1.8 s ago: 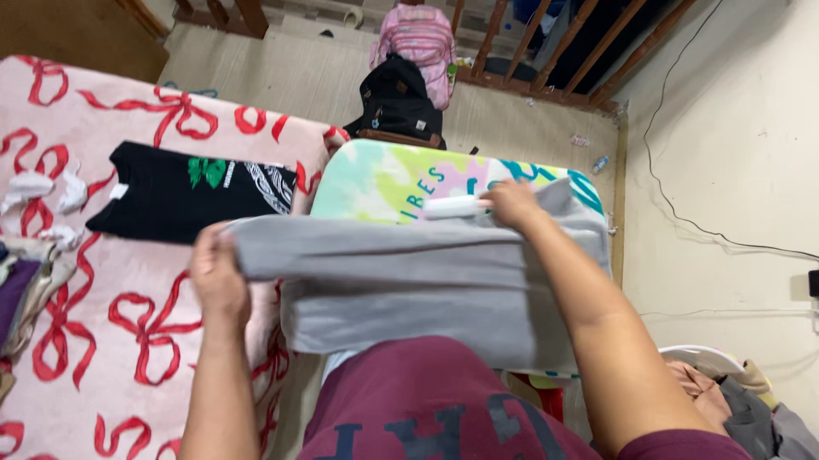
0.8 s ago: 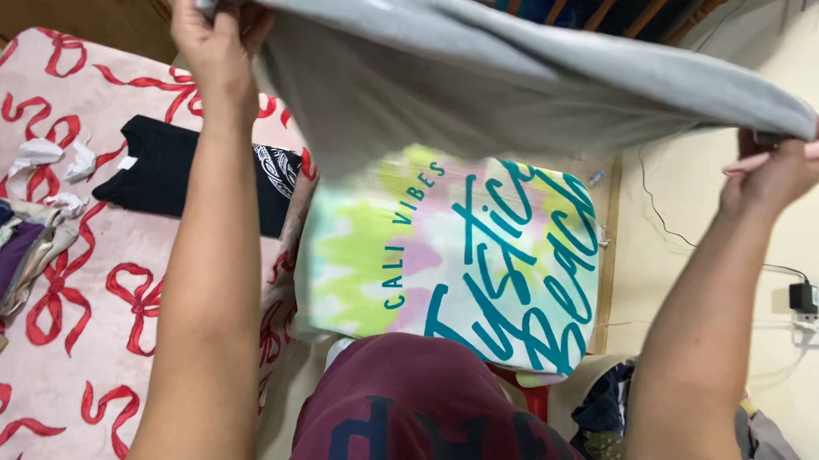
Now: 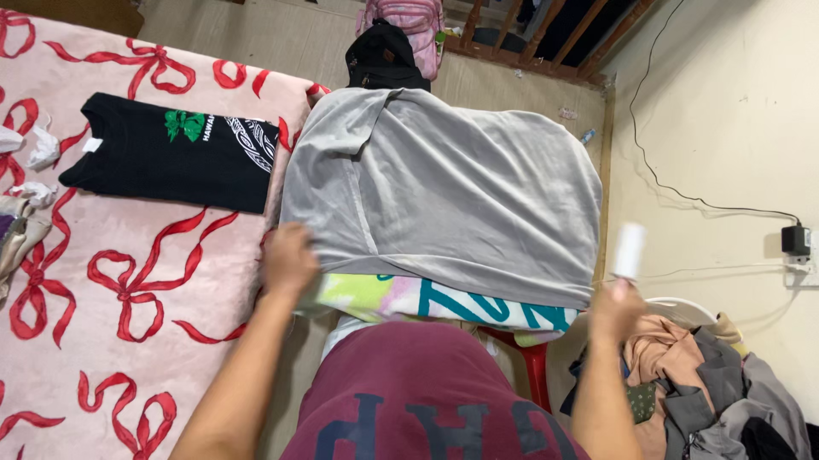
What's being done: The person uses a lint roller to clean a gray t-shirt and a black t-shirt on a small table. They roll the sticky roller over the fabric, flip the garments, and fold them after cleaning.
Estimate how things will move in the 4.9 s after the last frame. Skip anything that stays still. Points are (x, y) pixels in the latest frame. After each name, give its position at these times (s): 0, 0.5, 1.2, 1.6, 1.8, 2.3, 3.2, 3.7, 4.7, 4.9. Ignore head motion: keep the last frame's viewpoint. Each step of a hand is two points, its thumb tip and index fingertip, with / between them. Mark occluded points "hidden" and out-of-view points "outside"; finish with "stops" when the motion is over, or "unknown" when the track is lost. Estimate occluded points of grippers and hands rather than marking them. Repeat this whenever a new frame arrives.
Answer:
gray t-shirt: (442, 198) (442, 203) (444, 197) (448, 192) (451, 196) (450, 183) (470, 190) (462, 191) (455, 204) (461, 182)
lint roller with pink handle: (627, 259) (492, 212) (470, 156) (397, 247) (419, 166) (374, 218) (377, 140) (441, 230) (643, 270) (722, 174)
left hand: (305, 252)/(311, 238) (370, 297)/(375, 291) (362, 278)/(356, 262) (368, 267)/(353, 258) (363, 263)/(356, 258) (366, 270)/(375, 239) (387, 264)/(388, 231) (380, 260)/(381, 235) (316, 246)/(310, 261) (315, 137)/(325, 143)
right hand: (610, 284)/(611, 290) (513, 230)/(505, 244) (489, 178)/(489, 172) (434, 244)/(424, 241) (444, 177)/(449, 177) (405, 222)/(401, 219) (403, 145)/(415, 143) (473, 239)/(468, 236) (602, 280)/(604, 273) (685, 187)/(661, 189)

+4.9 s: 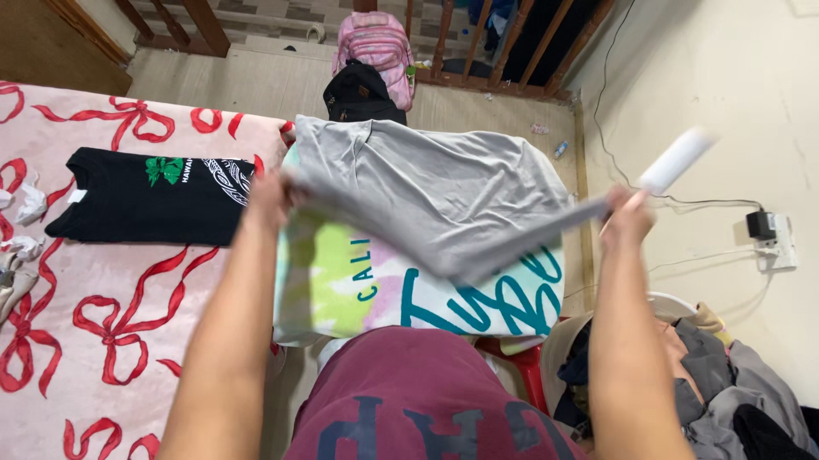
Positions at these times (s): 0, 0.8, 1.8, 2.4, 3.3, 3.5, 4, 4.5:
gray t-shirt: (429, 198) (399, 223) (463, 226) (473, 217) (450, 222) (444, 208) (482, 201) (396, 201)
lint roller with pink handle: (669, 169) (616, 267) (531, 253) (590, 247) (749, 154) (688, 95) (649, 253) (540, 215)
left hand: (287, 169)/(296, 174) (212, 299)/(195, 290) (412, 326)/(407, 298) (414, 324)/(423, 306) (251, 177)/(238, 168) (293, 96)/(284, 82) (321, 98)/(314, 91) (321, 278)/(306, 283)
right hand: (638, 184)/(618, 188) (576, 289)/(579, 284) (512, 287)/(526, 290) (564, 274)/(578, 279) (659, 212)/(661, 204) (630, 119)/(629, 123) (532, 293)/(533, 292) (517, 244)/(520, 239)

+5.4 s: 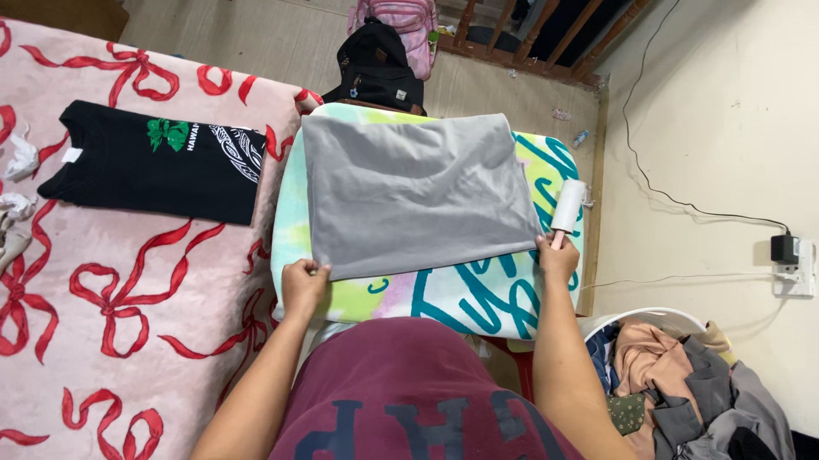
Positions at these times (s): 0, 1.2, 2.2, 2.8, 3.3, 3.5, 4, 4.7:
gray t-shirt: (420, 194) (414, 174) (424, 215) (415, 204) (444, 207) (455, 188) (474, 216) (477, 214)
lint roller with pink handle: (567, 212) (591, 200) (562, 124) (497, 200) (533, 193) (533, 201) (560, 187) (530, 294)
left hand: (330, 268)/(318, 271) (293, 208)/(272, 223) (323, 129)/(314, 134) (320, 248)/(297, 238) (400, 211)/(393, 183) (495, 268)/(493, 212) (433, 272)/(411, 256) (475, 265)/(472, 261)
right hand: (537, 236)/(548, 235) (556, 233)/(559, 233) (528, 149)/(535, 150) (501, 231)/(513, 221) (508, 216)/(499, 215) (540, 209)/(509, 213) (525, 220)/(533, 209) (512, 281)/(497, 293)

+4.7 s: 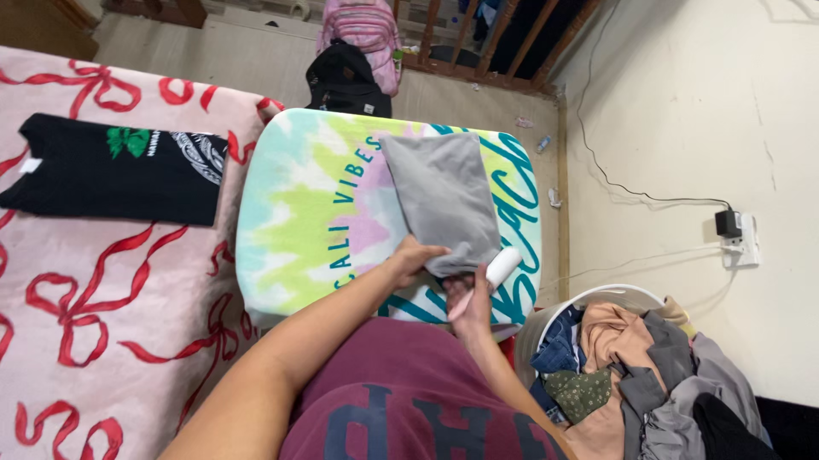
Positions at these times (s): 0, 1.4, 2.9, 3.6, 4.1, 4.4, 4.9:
gray t-shirt: (445, 202) (148, 162) hidden hidden (146, 160) stops
lint roller with pink handle: (496, 272) (255, 153) (468, 207) stops
plain black t-shirt: (732, 429) (732, 429) (732, 429) (757, 387) (565, 294) (401, 203) (365, 197)
left hand: (446, 251)/(443, 249) (118, 195)/(51, 197) (526, 316)/(541, 290) (609, 323)/(632, 278) (462, 248)/(472, 248) (284, 136)/(281, 122) (327, 272)/(328, 256)
right hand: (483, 265)/(470, 280) (272, 192)/(277, 185) (687, 416)/(700, 419) (637, 336)/(638, 329) (658, 273)/(635, 246) (485, 172)/(489, 153) (391, 294)/(389, 281)

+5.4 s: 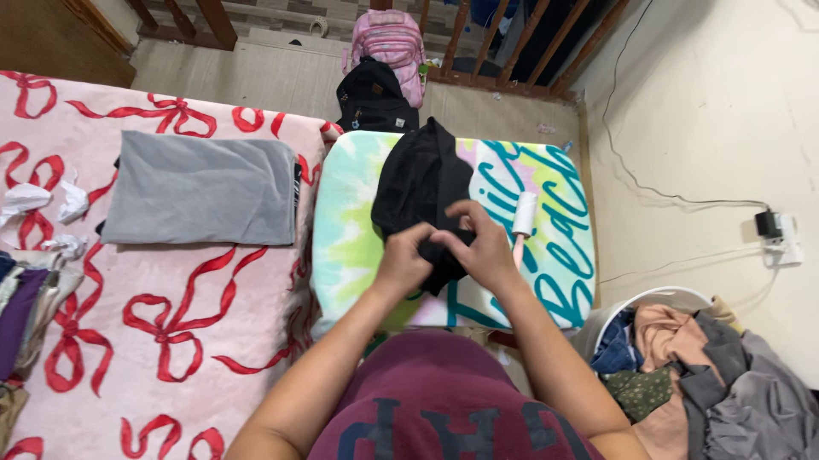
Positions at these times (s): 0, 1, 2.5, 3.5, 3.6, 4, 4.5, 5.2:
plain black t-shirt: (422, 198) (423, 240) (432, 195) (492, 218) (484, 197) (447, 161) (476, 161) (453, 214)
left hand: (439, 248)/(439, 232) (383, 271)/(351, 220) (312, 216)/(314, 217) (431, 182)/(449, 155) (379, 132)/(404, 106) (285, 78)/(278, 87) (337, 82)/(335, 84) (337, 292)/(346, 284)
right hand: (439, 239)/(452, 215) (449, 222)/(438, 218) (535, 189)/(525, 189) (539, 157)/(543, 139) (563, 170)/(568, 158) (655, 136)/(664, 135) (632, 64)/(644, 57) (549, 300)/(549, 289)

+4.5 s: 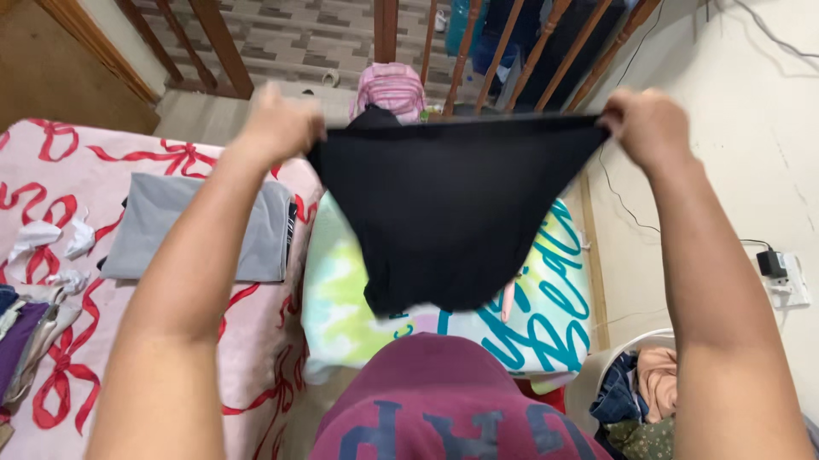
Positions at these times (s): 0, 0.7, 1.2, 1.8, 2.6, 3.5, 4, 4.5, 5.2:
lint roller with pink handle: (509, 296) (509, 296) (509, 296) (523, 247) (395, 181) (323, 250) (348, 240) (403, 218) (446, 240)
plain black t-shirt: (450, 204) (430, 253) (430, 255) (425, 241) stops
left hand: (320, 128)/(319, 130) (317, 327)/(327, 319) (334, 324)/(336, 312) (328, 333)/(329, 313) (379, 371)/(385, 314) (374, 370)/(384, 316) (372, 372)/(384, 320) (387, 353)/(397, 313) (425, 359)/(432, 326)
right hand: (601, 115)/(613, 110) (532, 342)/(532, 331) (512, 324)/(509, 324) (517, 290)/(529, 283) (439, 228)/(435, 220) (398, 294)/(381, 286) (429, 298)/(426, 298) (443, 257)/(435, 252) (468, 297)/(455, 289)

